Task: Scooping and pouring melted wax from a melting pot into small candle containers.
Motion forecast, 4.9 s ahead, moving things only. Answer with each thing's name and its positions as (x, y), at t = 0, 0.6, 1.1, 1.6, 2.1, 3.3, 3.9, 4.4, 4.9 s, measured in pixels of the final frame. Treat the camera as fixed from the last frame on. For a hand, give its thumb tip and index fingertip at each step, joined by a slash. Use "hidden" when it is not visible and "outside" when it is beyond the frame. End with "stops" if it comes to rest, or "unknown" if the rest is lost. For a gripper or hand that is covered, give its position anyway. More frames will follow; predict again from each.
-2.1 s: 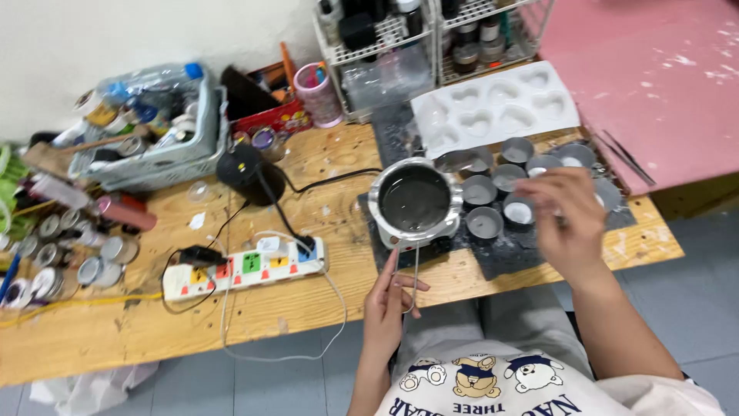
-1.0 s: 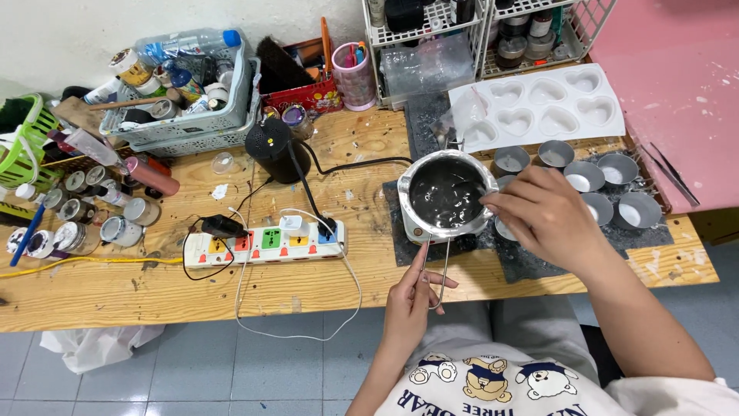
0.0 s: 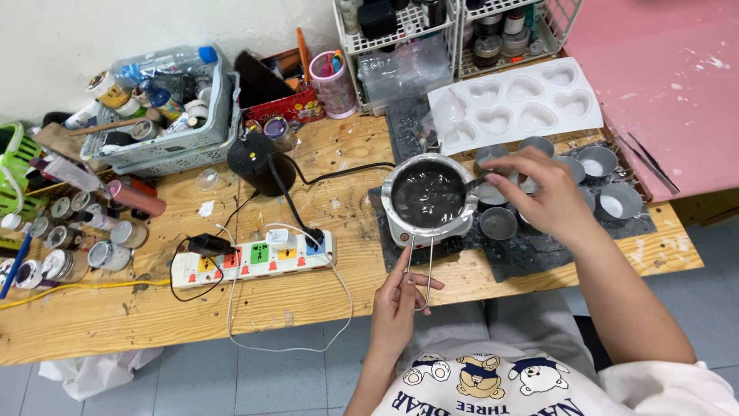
metal spoon: (471, 184) (462, 183) (462, 183) (462, 183) hidden (444, 170) (447, 178) (444, 172) (449, 176)
small metal candle cup: (528, 183) (528, 183) (523, 178) (526, 160) (430, 215) (424, 220) stops
left hand: (411, 275)/(410, 245) (433, 280)/(432, 249) (437, 278)/(437, 250) (439, 280)/(441, 253) (449, 283)/(458, 258) (461, 280)/(483, 280) (460, 280)/(482, 279) (460, 281)/(482, 279) (441, 261)/(475, 269)
right hand: (491, 182)/(485, 165) (602, 203)/(608, 198) (514, 194)/(519, 189) (522, 179)/(526, 170) (435, 208)/(432, 191) (490, 142)/(480, 146) (467, 166)/(463, 163) (492, 137)/(480, 145) (471, 171)/(464, 167)

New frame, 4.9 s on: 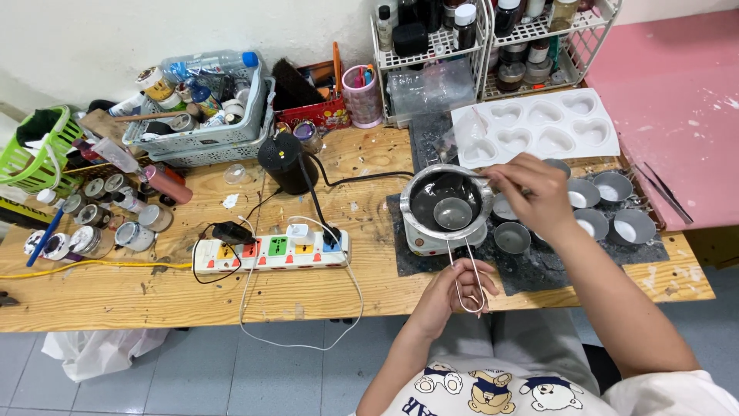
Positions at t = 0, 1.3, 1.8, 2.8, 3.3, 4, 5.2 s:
metal spoon: (473, 177) (471, 195) (462, 200) (462, 206) (469, 197) (470, 211) (455, 199)
right hand: (494, 174)/(488, 170) (496, 202)/(492, 191) (483, 215)/(471, 201) (488, 223)/(474, 205) (495, 219)/(483, 203) (492, 223)/(481, 209) (474, 212)/(464, 201)

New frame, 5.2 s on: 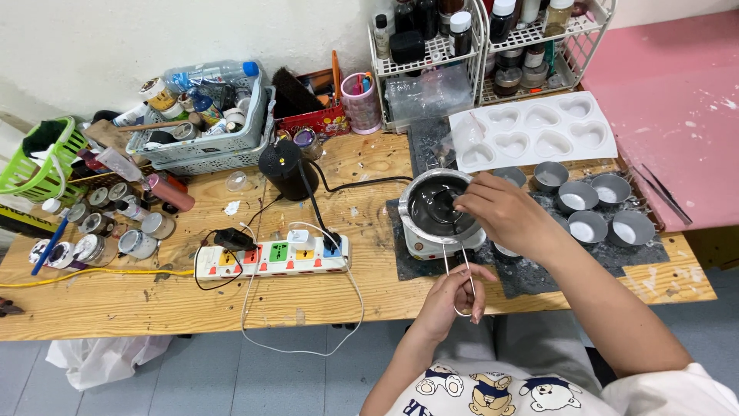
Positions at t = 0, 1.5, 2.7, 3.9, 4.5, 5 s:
right hand: (470, 215)/(461, 205) (466, 207)/(468, 203) (474, 199)/(474, 198) (468, 204)/(470, 200) (479, 226)/(471, 218) (463, 205)/(460, 198)

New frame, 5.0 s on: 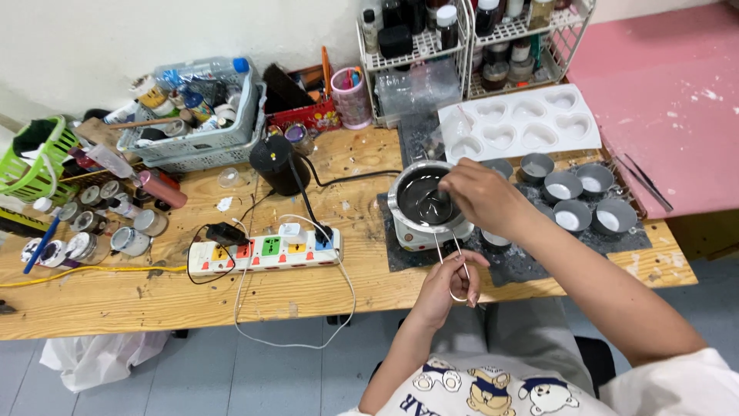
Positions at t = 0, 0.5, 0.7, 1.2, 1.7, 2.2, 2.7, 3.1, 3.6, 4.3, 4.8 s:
metal spoon: (439, 194) (471, 190) (463, 193) (444, 200) (438, 200) (459, 193) (442, 197) (435, 199) (458, 202) (458, 194) (470, 205)
right hand: (451, 194)/(448, 187) (491, 170)/(482, 180) (493, 177)/(483, 184) (461, 210)/(458, 204) (453, 212)/(447, 203) (476, 179)/(470, 185) (455, 207)/(452, 202) (442, 207)/(444, 201) (481, 180)/(472, 187) (471, 198)/(470, 191) (515, 197)/(510, 177)

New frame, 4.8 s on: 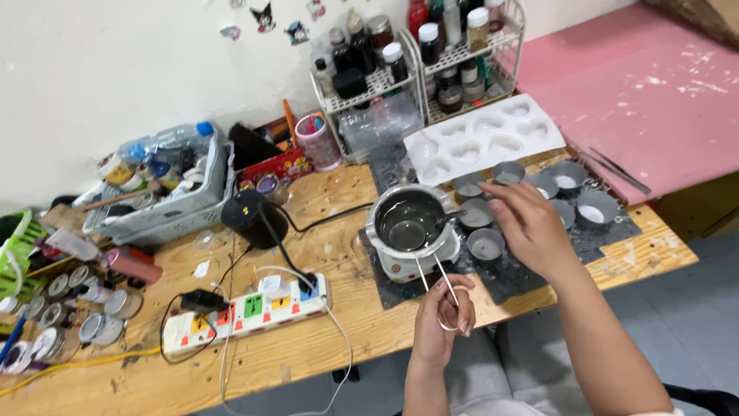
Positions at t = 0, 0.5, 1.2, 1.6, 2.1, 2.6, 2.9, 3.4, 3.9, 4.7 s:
small metal candle cup: (408, 236) (408, 236) (408, 236) (408, 236) (408, 236) (411, 229) (424, 226) (435, 224) (442, 217) (444, 219)
black tweezers: (619, 170) (619, 170) (615, 168) (599, 150) (440, 202) (421, 210) (435, 213) (461, 217) (477, 216) (481, 214)
left hand: (440, 281)/(469, 287) (434, 281)/(466, 287) (416, 284)/(450, 292) (427, 286)/(461, 293) (437, 280)/(473, 287) (437, 278)/(473, 285) stops
right hand: (491, 203)/(482, 184) (567, 241)/(561, 233) (626, 183)/(632, 180) (620, 169)/(610, 153) (446, 212)/(454, 196) (425, 206)/(434, 202) (453, 221)/(447, 205) (478, 228)/(481, 220) (493, 220)/(496, 216) (494, 222)/(498, 217)

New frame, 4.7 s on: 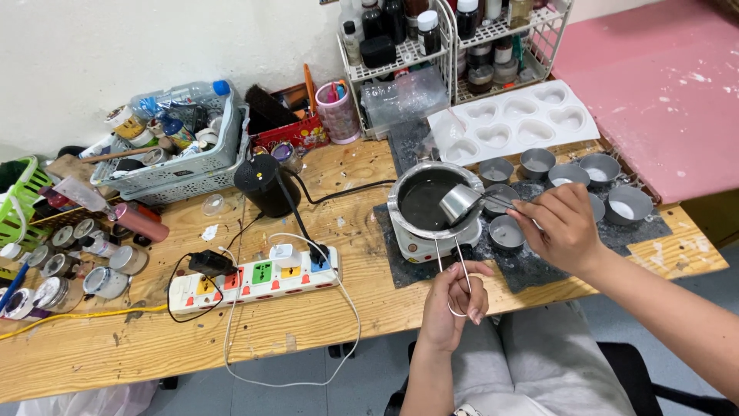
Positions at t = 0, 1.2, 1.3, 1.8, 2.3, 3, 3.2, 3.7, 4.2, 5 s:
small metal candle cup: (460, 203) (461, 203) (461, 203) (461, 202) (460, 156) (530, 188) stops
black tweezers: (500, 202) (500, 202) (500, 202) (499, 202) (494, 150) (552, 169) (550, 161) (500, 176) (487, 193) (492, 176)
left hand: (452, 264)/(488, 275) (453, 263)/(489, 274) (453, 263)/(489, 274) (453, 263)/(489, 274) (443, 264)/(479, 275) (388, 259)/(433, 273) (379, 262)/(422, 269) (386, 265)/(421, 265) (382, 266)/(415, 269) (383, 265)/(416, 269)
right hand: (512, 212)/(517, 206) (514, 212)/(518, 204) (514, 212)/(519, 204) (513, 213)/(518, 206) (499, 151)/(512, 149) (558, 172)/(570, 172) (561, 164)/(566, 161) (516, 185)/(506, 174) (514, 193)/(505, 187) (512, 181)/(504, 171)

